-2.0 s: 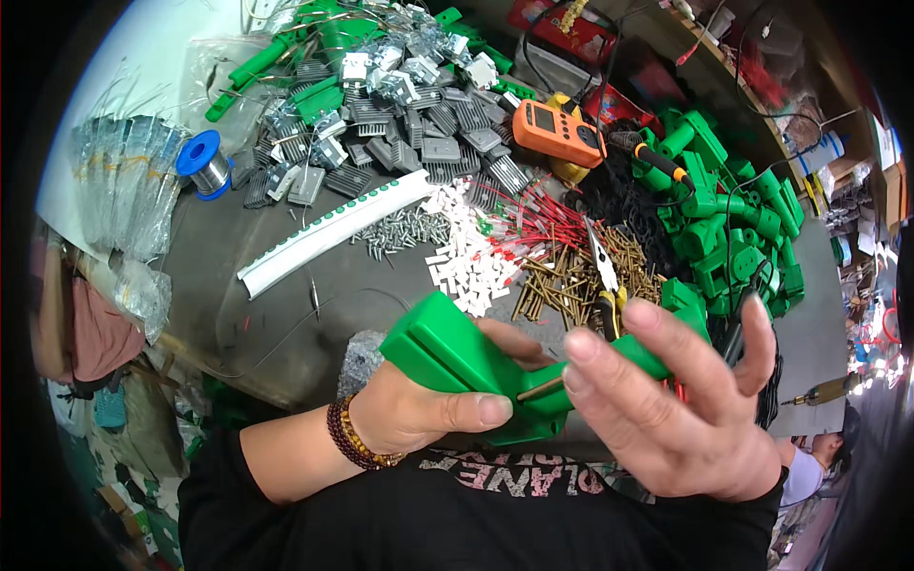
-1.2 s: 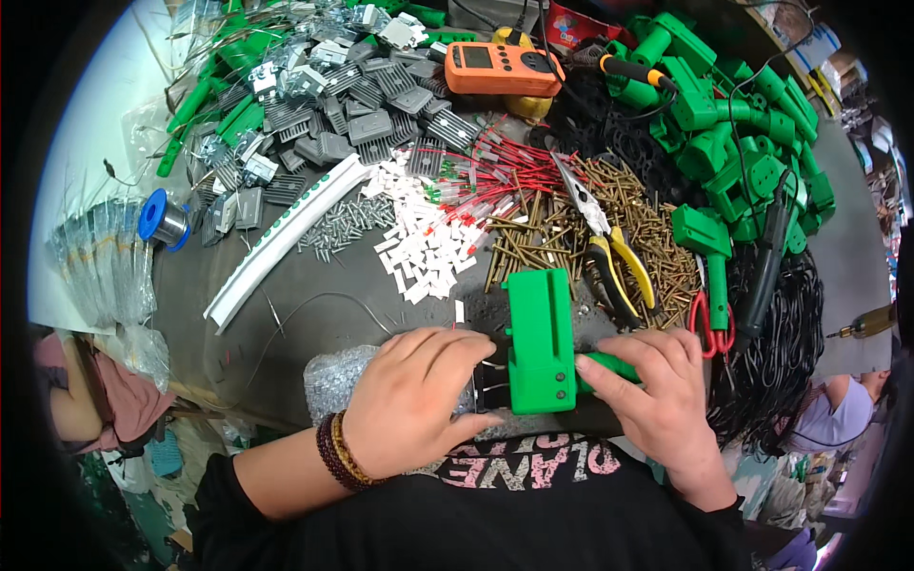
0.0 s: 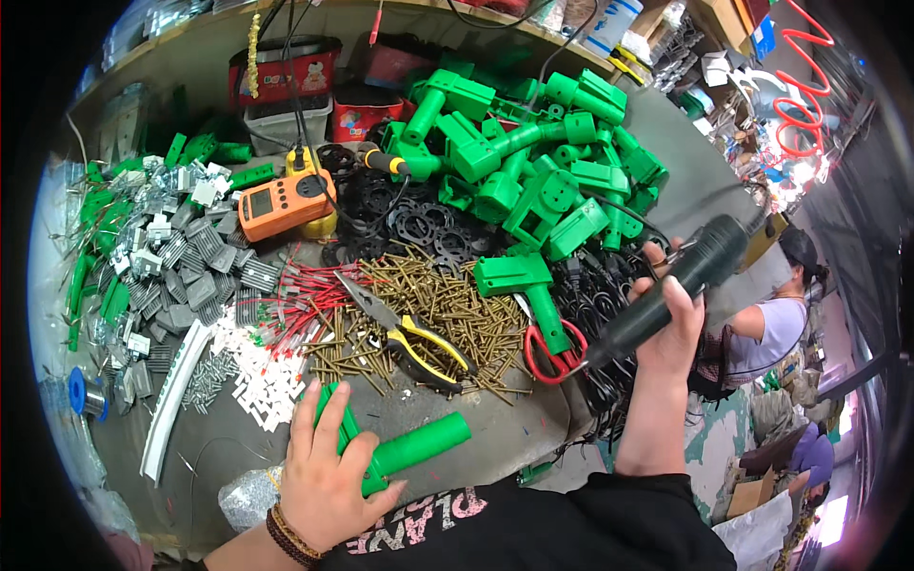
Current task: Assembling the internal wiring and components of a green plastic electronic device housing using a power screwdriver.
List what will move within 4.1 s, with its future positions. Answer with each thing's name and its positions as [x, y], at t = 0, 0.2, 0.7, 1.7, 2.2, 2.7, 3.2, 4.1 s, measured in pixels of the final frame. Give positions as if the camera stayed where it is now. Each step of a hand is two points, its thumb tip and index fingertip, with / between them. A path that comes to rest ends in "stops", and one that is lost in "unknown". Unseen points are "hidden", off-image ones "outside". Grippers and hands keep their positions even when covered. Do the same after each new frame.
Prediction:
closed green plastic device housing: [377, 454] [373, 457] [387, 451] [382, 452] [381, 453] [351, 450] stops
black power screwdriver: [664, 295] [571, 377] [509, 418] [497, 431] [502, 434] [511, 412] [501, 397] [501, 399]
left hand: [391, 486]/[369, 448] [388, 487]/[367, 446] [394, 482]/[375, 438] [380, 477]/[365, 443] [380, 477]/[364, 441] [323, 465]/[275, 390] [338, 481]/[299, 395] [350, 509]/[312, 398]
right hand: [671, 283]/[672, 245] [618, 356]/[582, 321] [568, 404]/[552, 351] [563, 434]/[549, 386] [564, 453]/[554, 382] [581, 423]/[569, 356] [563, 408]/[551, 340] [558, 406]/[548, 346]

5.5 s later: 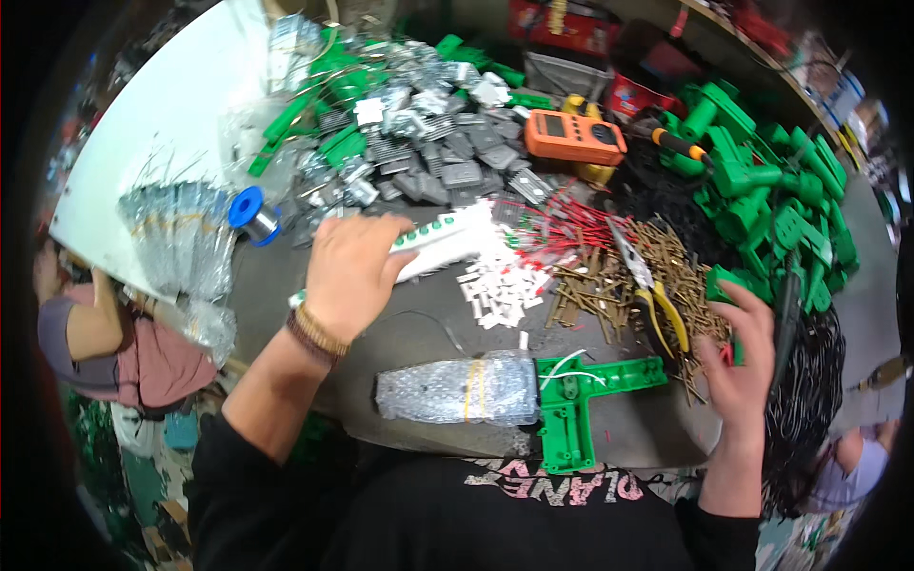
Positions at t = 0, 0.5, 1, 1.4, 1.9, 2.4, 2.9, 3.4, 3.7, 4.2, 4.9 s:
white strip of green stickers: [407, 248] [487, 344] [461, 307] [419, 294] stops
open green housing half with bubble-wrapped plate: [567, 400] [567, 400] [567, 400] [570, 396] [542, 393] [545, 390] [552, 387] [540, 385] [533, 389] [536, 402] [535, 400]
red indicator light wire: hidden hidden hidden hidden hidden hidden hidden [617, 330] [594, 327] hidden hidden
left hand: [403, 256]/[403, 231] [522, 352]/[548, 333] [458, 302]/[495, 238] [514, 413]/[554, 357] [489, 411]/[530, 363] [534, 397]/[519, 372] [537, 401]/[528, 377] [534, 348]/[524, 345] [532, 345]/[518, 350] [541, 352]/[524, 353] [539, 355]/[522, 362]
right hand: [702, 344]/[715, 307] [605, 361]/[618, 335] [610, 398]/[626, 393] [573, 480]/[574, 472] [606, 402]/[606, 371] [560, 267]/[551, 255] [566, 236]/[551, 226] [607, 387]/[578, 363] [588, 392]/[580, 375] [578, 381]/[579, 369] [568, 371]/[582, 357]

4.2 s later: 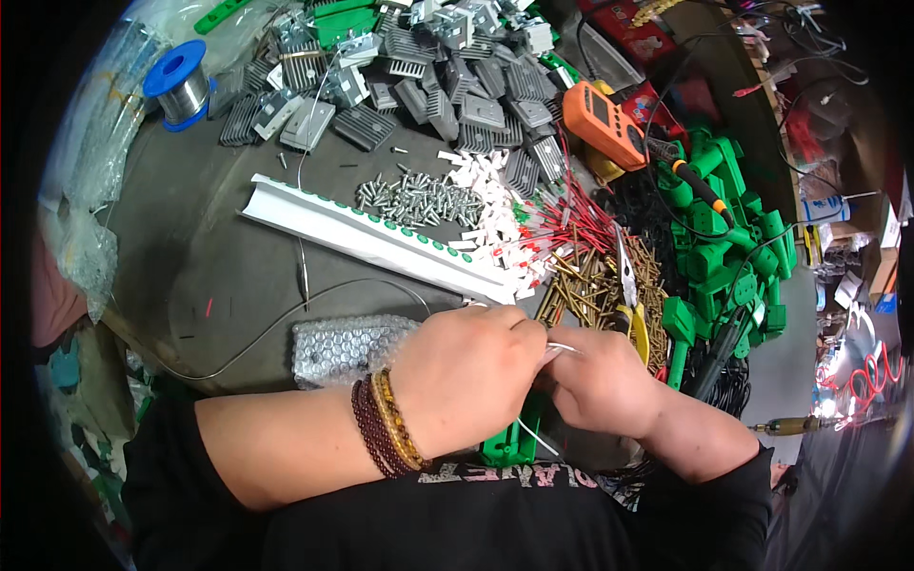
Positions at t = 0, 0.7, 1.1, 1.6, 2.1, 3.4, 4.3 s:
open green housing half with bubble-wrapped plate: [526, 414] [525, 413] [525, 412] [517, 423] [517, 432] [534, 403] [515, 409]
red indicator light wire: hidden hidden [587, 350] [588, 348] hidden [579, 405] [562, 397]
left hand: [538, 360]/[518, 358] [539, 365]/[514, 367] [543, 358]/[511, 359] [541, 364]/[512, 365] [542, 365]/[515, 364] [517, 387]/[509, 379] [518, 376]/[516, 364]
right hand: [548, 385]/[553, 373] [544, 375]/[552, 359] [585, 401]/[573, 381] [562, 420]/[556, 406] [548, 404]/[551, 398] [609, 193]/[613, 197] [598, 400]/[608, 386]

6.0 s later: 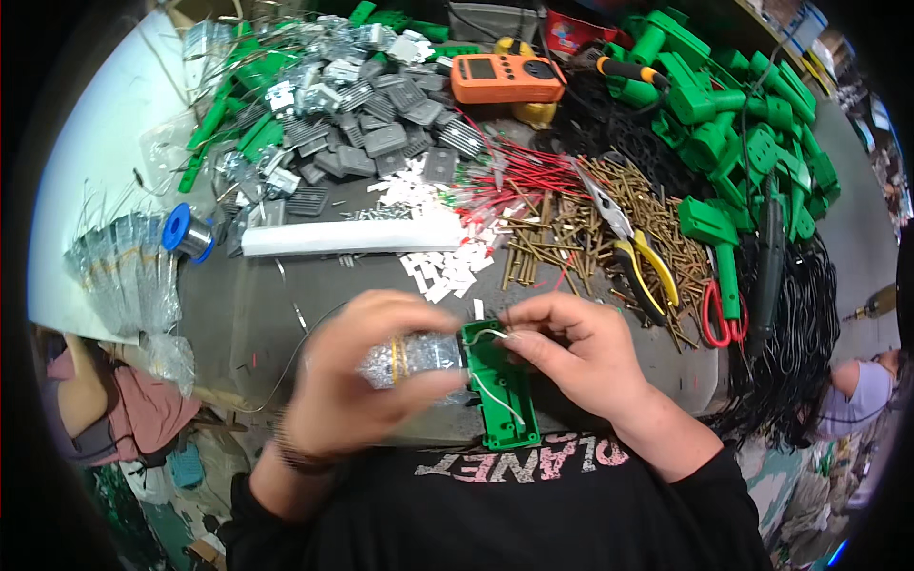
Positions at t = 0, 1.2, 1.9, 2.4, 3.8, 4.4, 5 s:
open green housing half with bubble-wrapped plate: [497, 371] [501, 386] [503, 392] [511, 384] [510, 379] [507, 369] [502, 371]
red indicator light wire: [521, 327] [506, 328] [522, 356] [530, 339] [541, 343] [543, 340] hidden
small white insulating sleeve: hidden hidden hidden hidden hidden [565, 306] [515, 332]
left hand: [434, 381]/[436, 360] [486, 339]/[495, 321] [500, 362]/[495, 350] [508, 357]/[501, 335] [515, 369]/[512, 351] [511, 343]/[513, 326] [512, 347]/[499, 304]
right hand: [508, 340]/[506, 325] [502, 357]/[504, 343] [536, 358]/[549, 351] [545, 352]/[549, 343] [502, 270]/[503, 263] [575, 310]/[569, 299] [533, 335]/[524, 320]

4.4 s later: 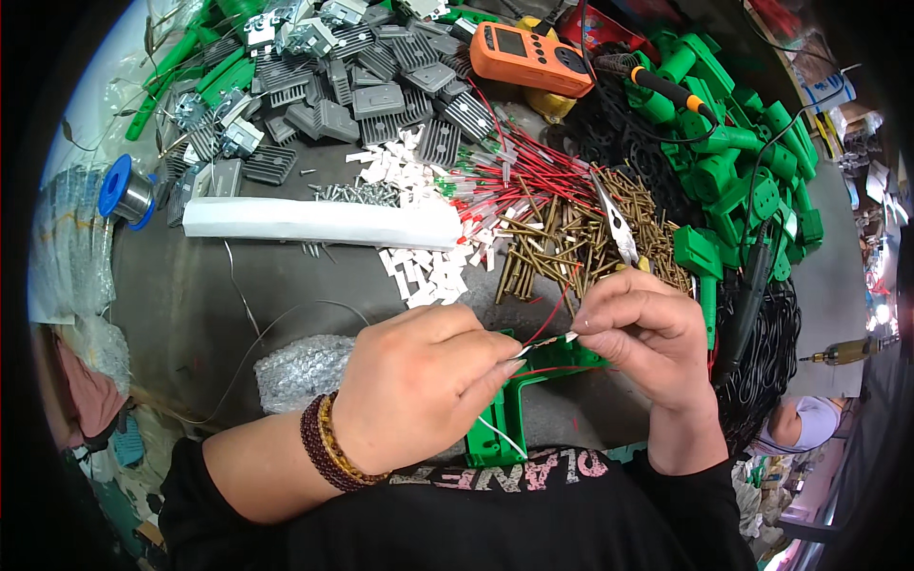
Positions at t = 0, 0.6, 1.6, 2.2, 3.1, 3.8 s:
open green housing half with bubble-wrapped plate: [501, 400] [496, 402] [492, 394] [513, 378] [514, 376] [512, 361]
red indicator light wire: [543, 370] hidden [526, 351] [551, 369] [539, 383] [552, 363]
small white insulating sleeve: [571, 335] [514, 359] [497, 358] stops
left hand: [504, 368]/[510, 352] [504, 372]/[497, 325] [481, 318]/[464, 291] [495, 416]/[510, 408] [500, 410]/[511, 397] [509, 420]/[507, 419]
right hand: [578, 338]/[576, 327] [531, 362]/[525, 347] [557, 330]/[561, 316] [547, 438]/[540, 424] [541, 404]/[554, 390] [546, 400]/[559, 419]

